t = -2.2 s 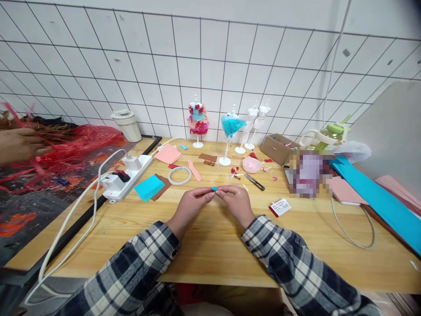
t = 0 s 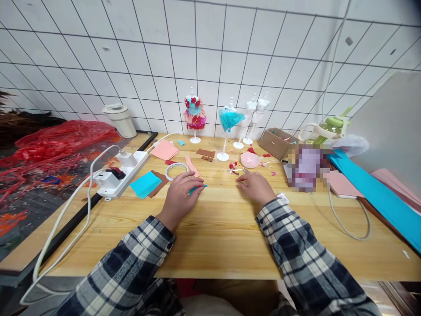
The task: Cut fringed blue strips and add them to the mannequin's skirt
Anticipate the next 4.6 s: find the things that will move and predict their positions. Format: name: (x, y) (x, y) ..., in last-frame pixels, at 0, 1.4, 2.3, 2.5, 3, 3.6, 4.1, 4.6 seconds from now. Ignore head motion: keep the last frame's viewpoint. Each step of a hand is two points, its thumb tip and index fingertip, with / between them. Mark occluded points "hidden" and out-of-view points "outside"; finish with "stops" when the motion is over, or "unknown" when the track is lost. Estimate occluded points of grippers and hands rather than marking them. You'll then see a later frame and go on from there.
pleated blue paper fan: (196, 189) (205, 191) (210, 191) (210, 192) (209, 191) (210, 189) (210, 189) (203, 197)
left hand: (202, 187)/(204, 187) (205, 191)/(205, 190) stops
right hand: (239, 184)/(237, 182) (240, 183)/(237, 184) (208, 195)/(213, 199) (209, 192)/(213, 196) (206, 193)/(210, 195) (207, 190)/(212, 194) stops

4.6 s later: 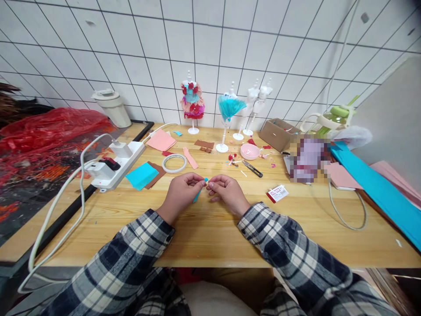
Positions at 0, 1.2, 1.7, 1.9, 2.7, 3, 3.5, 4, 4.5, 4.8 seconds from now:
pleated blue paper fan: (201, 189) (208, 185) (202, 182) (208, 182) (201, 192) (197, 196) (198, 200) (197, 200) (196, 184) (199, 191)
left hand: (206, 182)/(204, 182) (206, 186)/(207, 186) (204, 179)/(203, 179) (206, 182)/(206, 183) (206, 190)/(207, 191) (207, 184)/(207, 186) (209, 188)/(208, 189) (205, 187)/(209, 192) (201, 180)/(198, 183) (209, 190)/(204, 188)
right hand: (207, 184)/(209, 183) (209, 187)/(211, 191) (207, 185)/(207, 185) (207, 187)/(209, 187) (208, 190)/(210, 192) (209, 187)/(207, 187) (207, 187)/(205, 185) (208, 187)/(209, 189) (214, 180)/(213, 167) (206, 191)/(207, 191)

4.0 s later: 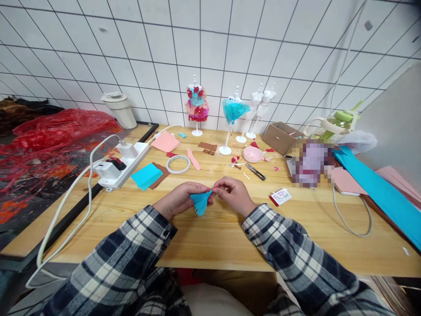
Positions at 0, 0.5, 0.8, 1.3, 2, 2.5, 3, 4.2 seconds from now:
pleated blue paper fan: (201, 201) (200, 185) (203, 192) (206, 184) (207, 190) (210, 194) stops
left hand: (209, 188)/(212, 193) (205, 181)/(202, 184) (213, 191)/(208, 189) (212, 193)/(211, 190) (213, 193)/(208, 194) (212, 197)/(207, 200) stops
right hand: (212, 189)/(213, 191) (217, 182)/(217, 169) (210, 192)/(211, 192) (211, 188)/(212, 185) (214, 187)/(212, 178) (224, 175)/(218, 180) (219, 179)/(214, 184) (212, 187)/(216, 189)

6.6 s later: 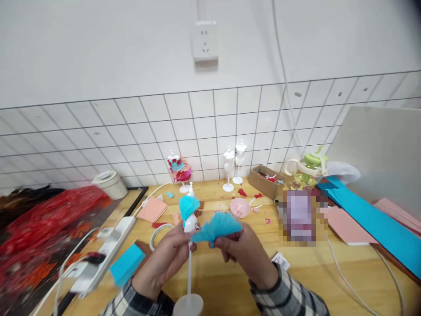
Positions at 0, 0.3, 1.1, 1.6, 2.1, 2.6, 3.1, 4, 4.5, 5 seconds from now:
pleated blue paper fan: (218, 228) (185, 232) (181, 233) (184, 231) (182, 235) (182, 237) (183, 243) (192, 267) (189, 262) (194, 265)
white mini mannequin with blue skirt: (190, 222) (179, 254) (180, 252) (177, 253) (178, 253) (177, 256) (182, 260) (193, 284) (187, 285) (190, 285)
left hand: (195, 234)/(195, 224) (187, 278)/(190, 246) (190, 255)/(191, 252) (190, 258)/(190, 247) (191, 250)/(194, 251) (190, 249)/(191, 254) (194, 258)/(197, 256) (210, 287)/(213, 279) (201, 281)/(205, 295) (205, 285)/(203, 301)
right hand: (210, 244)/(212, 247) (185, 247)/(188, 241) (184, 246)/(190, 249) (188, 243)/(190, 245) (186, 246)/(190, 248) (183, 248)/(189, 249) (192, 254)/(198, 244) (202, 269)/(192, 258) (217, 267)/(192, 241) (207, 266)/(197, 246)

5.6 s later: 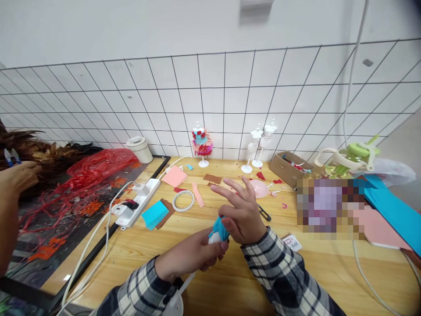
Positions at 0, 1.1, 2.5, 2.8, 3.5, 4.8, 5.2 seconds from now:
pleated blue paper fan: (220, 228) (181, 189) (232, 152) stops
white mini mannequin with blue skirt: (216, 236) (186, 206) (232, 161) stops
small white piece of double-sided tape: hidden hidden hidden hidden hidden (247, 234) (185, 243)
left hand: (229, 241)/(222, 249) (184, 210)/(201, 206) (187, 258)/(190, 257) (184, 253)/(189, 252) (187, 253)/(190, 251) (189, 241)/(197, 239) (186, 248)/(193, 249)
right hand: (222, 220)/(218, 215) (220, 203)/(219, 202) (230, 179)/(228, 180) (239, 188)/(240, 180) (291, 240)/(281, 230) (248, 232)/(253, 227) (189, 239)/(189, 241)

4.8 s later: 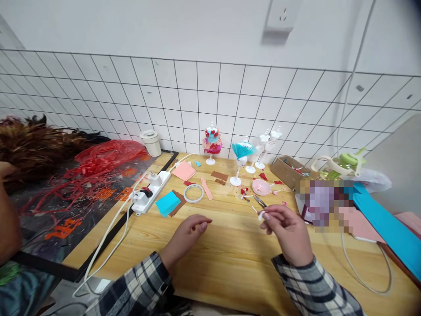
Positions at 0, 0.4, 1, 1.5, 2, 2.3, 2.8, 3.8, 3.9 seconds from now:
small white piece of double-sided tape: (261, 216) (217, 216) (205, 205) (218, 201) (213, 200) (214, 200) (216, 203) hidden hidden
left hand: (208, 222)/(212, 222) (218, 219)/(222, 222) (206, 211)/(211, 210) (218, 212)/(224, 207) (214, 205)/(217, 208) (214, 205)/(218, 213) (215, 210)/(219, 215) (213, 223)/(221, 223) (214, 223)/(221, 222)
right hand: (263, 213)/(265, 211) (220, 213)/(220, 214) (211, 211)/(208, 209) (221, 205)/(220, 207) (220, 204)/(214, 203) (219, 206)/(214, 202) (221, 206)/(218, 206) (255, 209)/(250, 202) (240, 215)/(234, 206)

